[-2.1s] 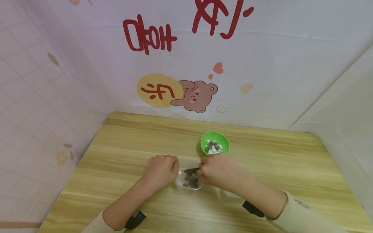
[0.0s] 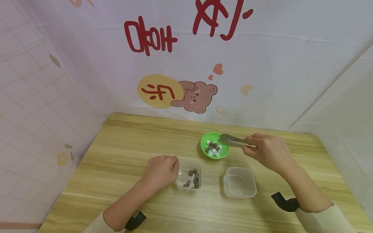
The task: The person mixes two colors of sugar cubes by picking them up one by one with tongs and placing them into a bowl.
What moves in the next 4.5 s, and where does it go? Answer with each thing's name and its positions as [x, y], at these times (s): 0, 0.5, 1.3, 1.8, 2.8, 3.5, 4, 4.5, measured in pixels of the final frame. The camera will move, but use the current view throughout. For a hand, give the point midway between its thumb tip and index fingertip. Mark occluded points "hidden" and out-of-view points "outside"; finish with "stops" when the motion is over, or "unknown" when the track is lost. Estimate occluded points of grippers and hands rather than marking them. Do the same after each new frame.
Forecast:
metal tongs: [237, 142] [227, 147] [209, 165] [202, 168] [194, 178] [203, 163] [223, 141] [233, 140]
right hand: [246, 147] [238, 151] [219, 167] [215, 171] [209, 176] [215, 165] [233, 146] [243, 145]

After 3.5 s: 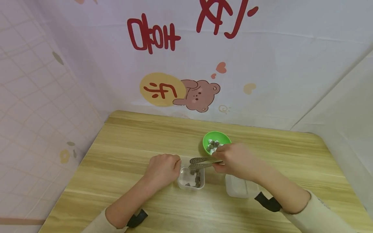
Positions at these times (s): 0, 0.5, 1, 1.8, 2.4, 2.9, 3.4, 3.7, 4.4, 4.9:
metal tongs: [206, 162] [226, 141] [236, 140] [226, 151] [211, 163] [199, 175] [196, 178] [194, 178] [206, 168] [227, 144]
right hand: [217, 165] [236, 146] [246, 145] [234, 154] [221, 165] [211, 176] [209, 179] [207, 179] [216, 170] [235, 150]

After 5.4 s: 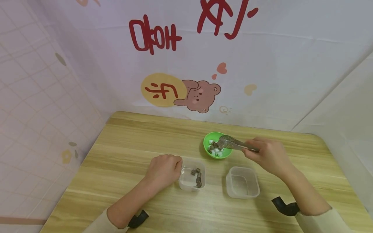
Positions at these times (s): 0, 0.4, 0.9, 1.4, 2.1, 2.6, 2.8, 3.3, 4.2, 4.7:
metal tongs: [237, 144] [236, 146] [229, 150] [221, 161] [204, 169] [196, 172] [196, 173] [198, 171] [228, 143] [236, 145]
right hand: [246, 150] [246, 152] [238, 155] [228, 163] [217, 173] [211, 173] [212, 172] [211, 174] [236, 149] [244, 151]

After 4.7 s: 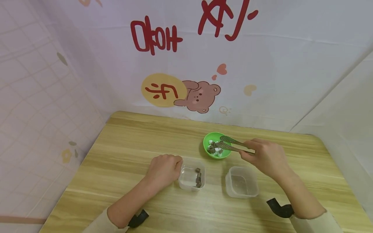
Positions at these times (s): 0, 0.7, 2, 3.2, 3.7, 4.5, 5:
metal tongs: [235, 146] [230, 146] [203, 169] [196, 170] [196, 174] [206, 159] [233, 140]
right hand: [244, 151] [241, 150] [216, 170] [207, 167] [206, 169] [218, 159] [245, 144]

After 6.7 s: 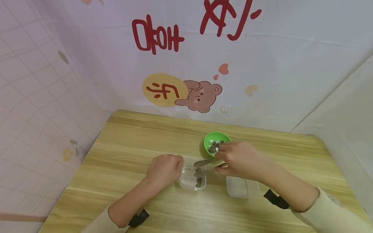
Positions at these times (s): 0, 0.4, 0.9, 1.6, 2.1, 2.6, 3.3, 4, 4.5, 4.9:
metal tongs: [210, 166] [202, 173] [196, 177] [201, 169] [222, 142] [233, 135] [227, 143] [209, 167] [201, 171] [197, 174]
right hand: [221, 166] [218, 171] [208, 173] [215, 169] [230, 147] [242, 139] [236, 146] [220, 167] [216, 171] [213, 172]

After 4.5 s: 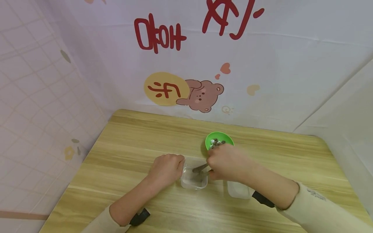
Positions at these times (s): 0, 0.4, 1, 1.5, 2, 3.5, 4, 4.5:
metal tongs: [203, 171] [199, 173] [200, 170] [202, 170] [202, 168] [238, 135] [227, 146] [211, 161]
right hand: [218, 171] [215, 171] [216, 170] [217, 170] [216, 167] [249, 138] [236, 149] [226, 161]

